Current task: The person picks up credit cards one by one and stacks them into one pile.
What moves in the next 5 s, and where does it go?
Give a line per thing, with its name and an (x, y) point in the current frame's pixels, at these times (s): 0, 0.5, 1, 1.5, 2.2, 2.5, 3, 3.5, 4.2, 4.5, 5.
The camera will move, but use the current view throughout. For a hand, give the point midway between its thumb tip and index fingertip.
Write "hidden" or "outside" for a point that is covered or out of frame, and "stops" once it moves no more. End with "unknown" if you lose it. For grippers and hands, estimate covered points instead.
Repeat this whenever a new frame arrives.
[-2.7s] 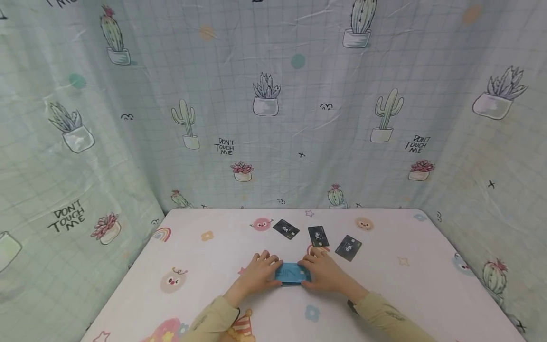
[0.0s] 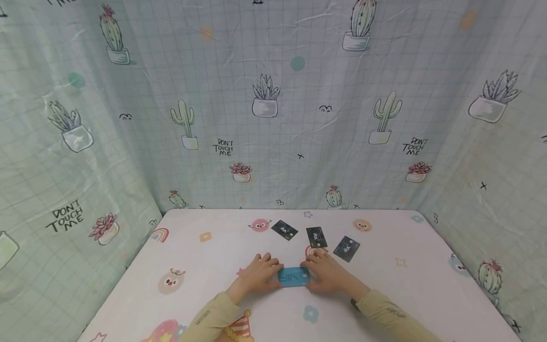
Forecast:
left hand: (281, 277) (278, 270) (273, 263) (273, 252) (275, 238) stops
right hand: (301, 276) (301, 269) (299, 257) (297, 248) (290, 237) stops

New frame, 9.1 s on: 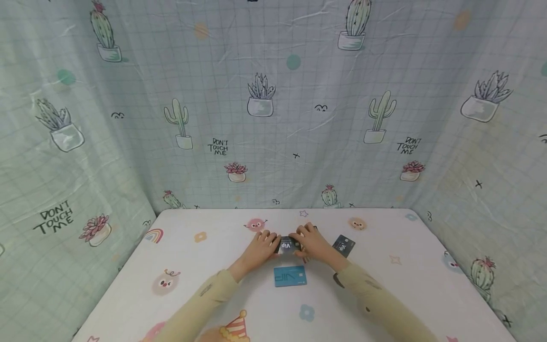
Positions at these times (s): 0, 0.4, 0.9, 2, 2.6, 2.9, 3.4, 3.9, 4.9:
black VIP card: (288, 245) (290, 253) (291, 260) (291, 272) stops
left hand: (278, 247) (281, 255) (281, 265) (282, 277) stops
right hand: (290, 246) (293, 254) (295, 262) (298, 273) (296, 276) (297, 276) (297, 276) (297, 277) (298, 273)

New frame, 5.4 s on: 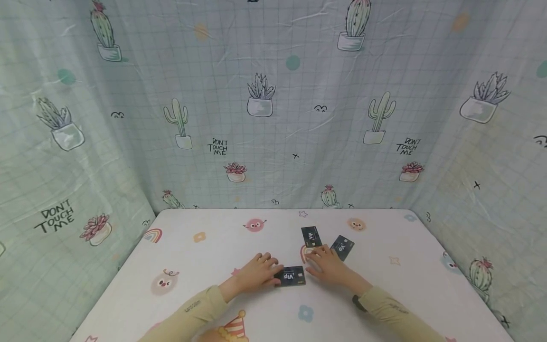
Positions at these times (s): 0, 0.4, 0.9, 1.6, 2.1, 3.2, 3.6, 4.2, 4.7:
black VIP card: (311, 237) (311, 237) (311, 237) (310, 235) (306, 238) (303, 246) stops
left hand: (280, 276) (279, 269) (284, 258) (289, 247) (291, 248) (295, 248) stops
right hand: (304, 263) (314, 256) (319, 246) (313, 242) (309, 241) (306, 249) stops

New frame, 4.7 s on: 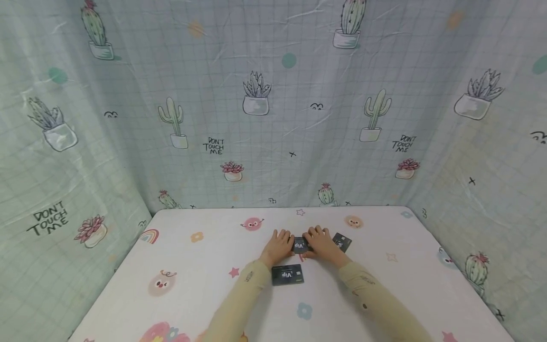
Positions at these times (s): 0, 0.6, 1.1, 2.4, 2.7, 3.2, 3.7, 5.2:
black VIP card: (300, 245) (300, 245) (298, 246) (292, 262) (291, 264) (291, 268) (289, 273) (288, 274)
left hand: (293, 245) (293, 246) (291, 246) (283, 264) (281, 267) (279, 272) (278, 276) unknown
right hand: (302, 247) (301, 247) (300, 246) (297, 263) (297, 266) (296, 270) (294, 273) (293, 276)

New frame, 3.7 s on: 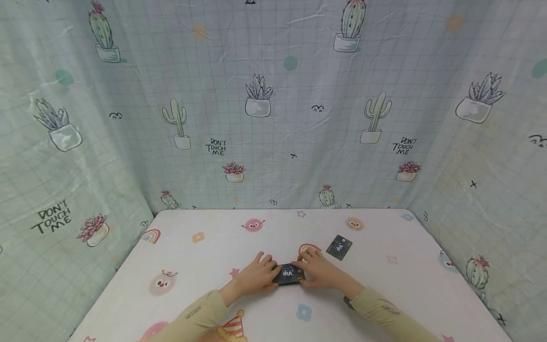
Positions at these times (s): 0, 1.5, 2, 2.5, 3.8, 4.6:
right hand: (294, 274) (293, 276) (293, 277) (297, 273) (337, 245) (343, 241)

